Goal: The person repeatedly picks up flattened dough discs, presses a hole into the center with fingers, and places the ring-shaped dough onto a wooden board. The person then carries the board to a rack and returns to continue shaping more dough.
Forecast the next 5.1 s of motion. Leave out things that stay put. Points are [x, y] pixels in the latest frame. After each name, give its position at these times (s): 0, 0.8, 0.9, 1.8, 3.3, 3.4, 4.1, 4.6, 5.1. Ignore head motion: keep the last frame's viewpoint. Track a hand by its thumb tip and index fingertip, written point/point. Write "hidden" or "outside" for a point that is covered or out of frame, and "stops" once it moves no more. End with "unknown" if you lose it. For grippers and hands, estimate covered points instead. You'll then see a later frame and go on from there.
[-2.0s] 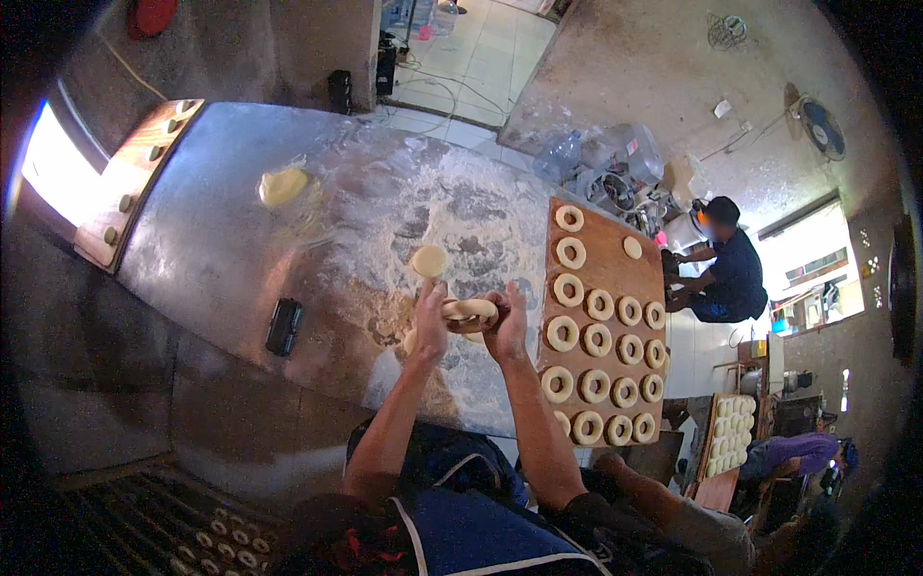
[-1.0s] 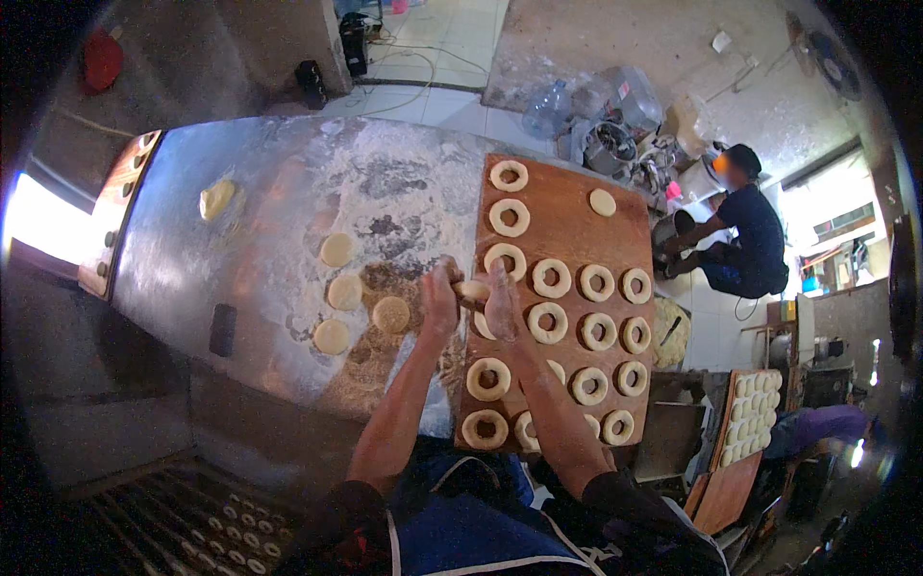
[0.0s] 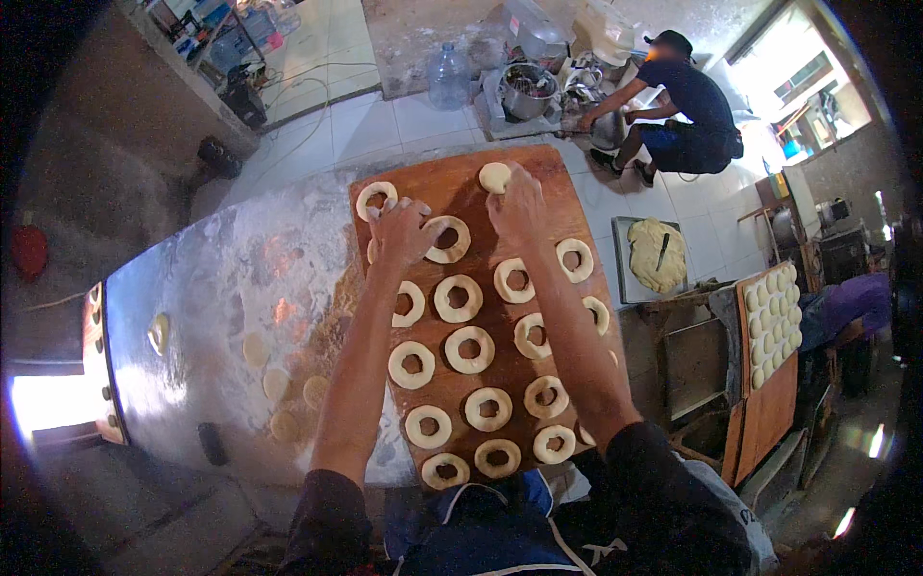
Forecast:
round dough piece: [496, 177] [333, 288] [334, 292] [276, 430] [402, 337] [432, 324] [501, 224] stops
left hand: [437, 219]/[422, 216] [293, 424]/[286, 422] [283, 431]/[278, 428] [278, 423]/[269, 403] [360, 322]/[379, 317] [395, 296]/[410, 294] [481, 193]/[475, 199] [456, 266]/[448, 248] [328, 387]/[313, 374]
right hand: [487, 199]/[513, 166] [336, 285]/[342, 263] [335, 287]/[335, 262] [287, 443]/[270, 415] [425, 313]/[419, 320] [443, 302]/[443, 304] [525, 223]/[544, 199] [519, 301]/[526, 278] [385, 404]/[381, 384]

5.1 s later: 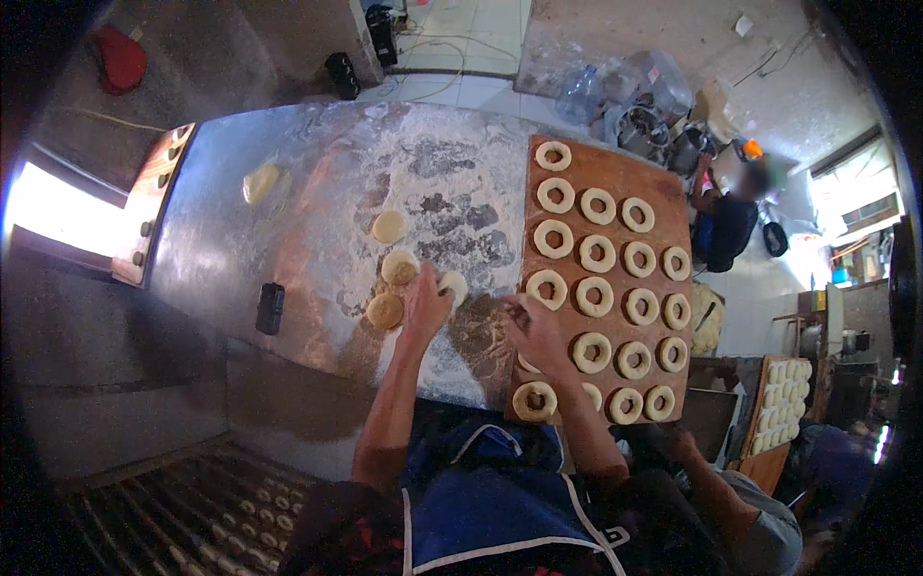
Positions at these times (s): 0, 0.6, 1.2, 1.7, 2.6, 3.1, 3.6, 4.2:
round dough piece: [450, 289] [396, 306] [413, 305] [452, 288] [645, 251] [662, 226] [669, 223] [669, 223]
left hand: [446, 290]/[435, 273] [399, 309]/[396, 292] [392, 278]/[399, 275] [432, 265]/[447, 273] [630, 224]/[627, 240] [662, 198]/[650, 196] [634, 223]/[636, 209] [400, 266]/[386, 245]
right hand: [509, 317]/[510, 300] [405, 313]/[409, 275] [431, 270]/[420, 284] [470, 264]/[470, 293] [657, 240]/[643, 259] [678, 243]/[685, 236] [673, 278]/[678, 271] [519, 323]/[518, 304]

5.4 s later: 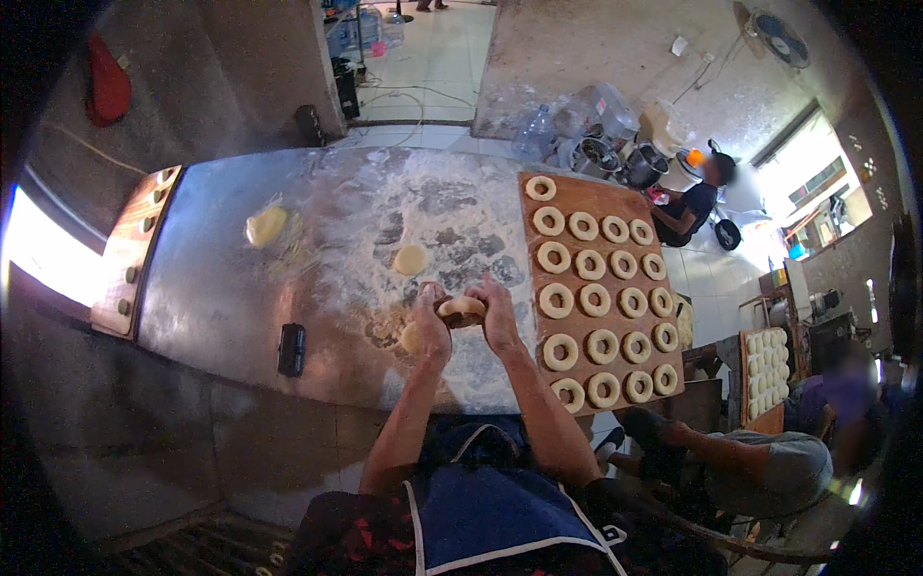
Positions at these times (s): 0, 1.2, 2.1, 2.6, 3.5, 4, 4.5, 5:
round dough piece: [461, 308] [562, 245] [572, 193] stops
round dough piece: [415, 338] [415, 338] [415, 338] [415, 342] [445, 333] [448, 331] [476, 319] [531, 300]
left hand: [427, 289]/[438, 289] [530, 226]/[543, 235] [524, 221]/[515, 217] [406, 349]/[392, 337] [434, 337]/[419, 323] [425, 319]/[426, 311] [453, 302]/[459, 308] [489, 280]/[501, 289]
right hand: [495, 272]/[469, 298] [572, 228]/[559, 248] [583, 210]/[586, 195] [535, 278]/[531, 265] [449, 348]/[447, 303] [462, 297]/[445, 328] [481, 305]/[480, 328] [542, 290]/[530, 296]

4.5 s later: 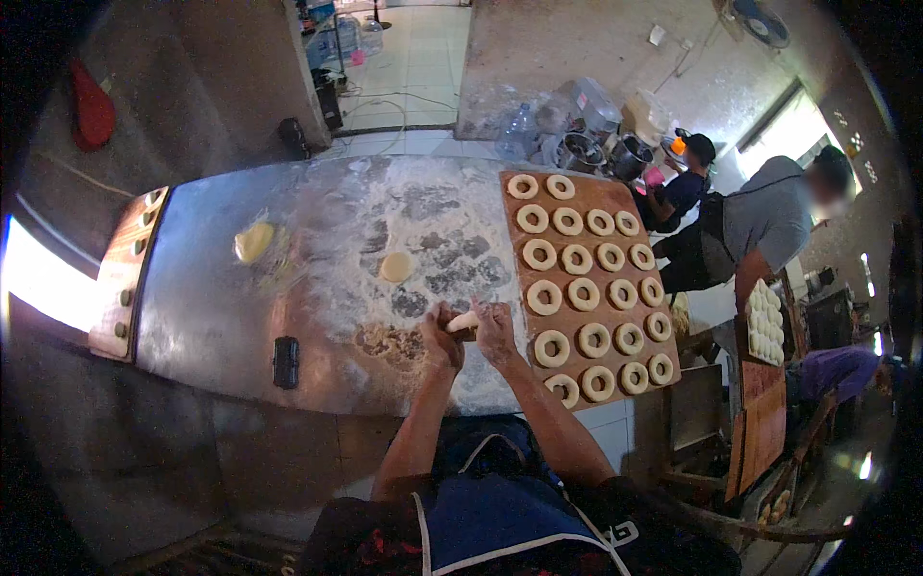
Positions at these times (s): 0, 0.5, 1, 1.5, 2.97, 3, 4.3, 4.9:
round dough piece: [463, 321] [517, 300] [584, 245] [602, 172] [591, 193] stops
round dough piece: [395, 266] [395, 266] [395, 266] [395, 266] [434, 321] [431, 322] [503, 298] [583, 258]
left hand: [440, 306]/[447, 311] [475, 281]/[488, 290] [556, 225]/[562, 237] [574, 162]/[567, 165] [433, 328]/[426, 318] [431, 330]/[424, 320] [476, 273]/[488, 288] [566, 236]/[569, 251]
right hand: [467, 307]/[469, 329] [529, 288]/[518, 295] [596, 233]/[578, 251] [603, 182]/[609, 180] [439, 324]/[441, 301] [437, 326]/[440, 301] [516, 287]/[507, 294] [597, 245]/[589, 272]

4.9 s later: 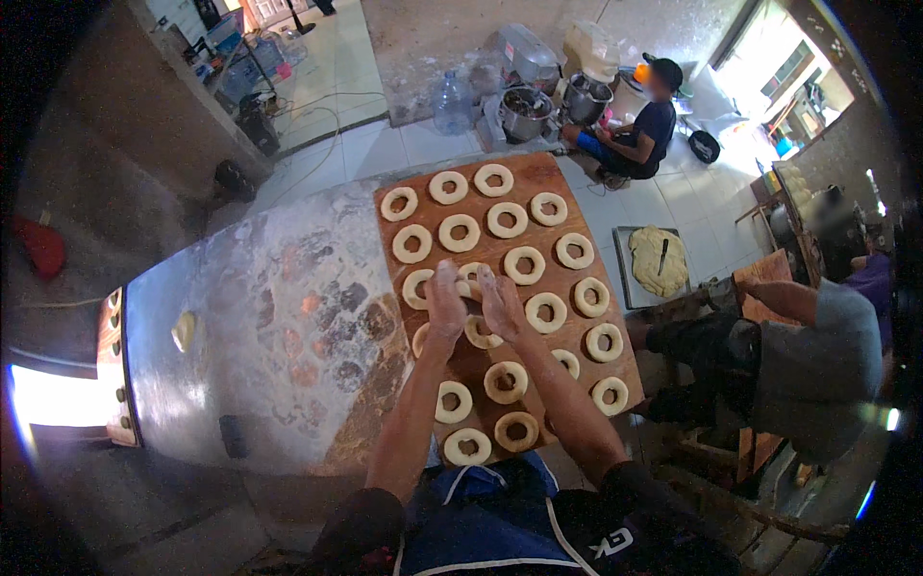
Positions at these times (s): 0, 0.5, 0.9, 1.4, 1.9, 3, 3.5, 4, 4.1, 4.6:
round dough piece: [469, 288] [526, 225] [542, 145] [525, 175] hidden hidden hidden hidden hidden hidden
brown wooden board: [505, 298] [505, 298] [505, 298] [505, 298] [498, 300] [336, 475] [206, 550] outside outside outside
left hand: [443, 263]/[455, 279] [509, 202]/[516, 220] [517, 130]/[512, 138] [526, 166]/[513, 158] [477, 223]/[456, 204] outside outside outside outside outside
right hand: [484, 267]/[487, 299] [552, 198]/[532, 220] [551, 156]/[566, 143] [622, 287]/[637, 270] [629, 355]/[622, 361] [419, 405]/[414, 409] [176, 426]/[189, 434] [129, 537]/[143, 544] [132, 553]/[146, 559] unknown

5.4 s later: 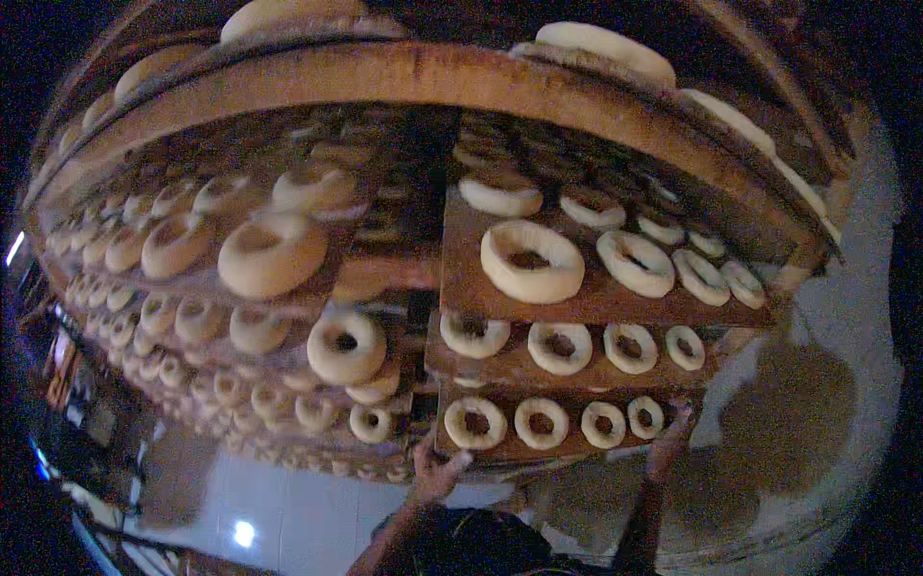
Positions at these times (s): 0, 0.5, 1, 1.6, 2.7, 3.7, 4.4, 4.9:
left hand: [466, 451]/[440, 423] [458, 520]/[452, 521] outside unknown
right hand: [693, 404]/[685, 392] [526, 469]/[534, 453] [364, 563]/[348, 556] unknown

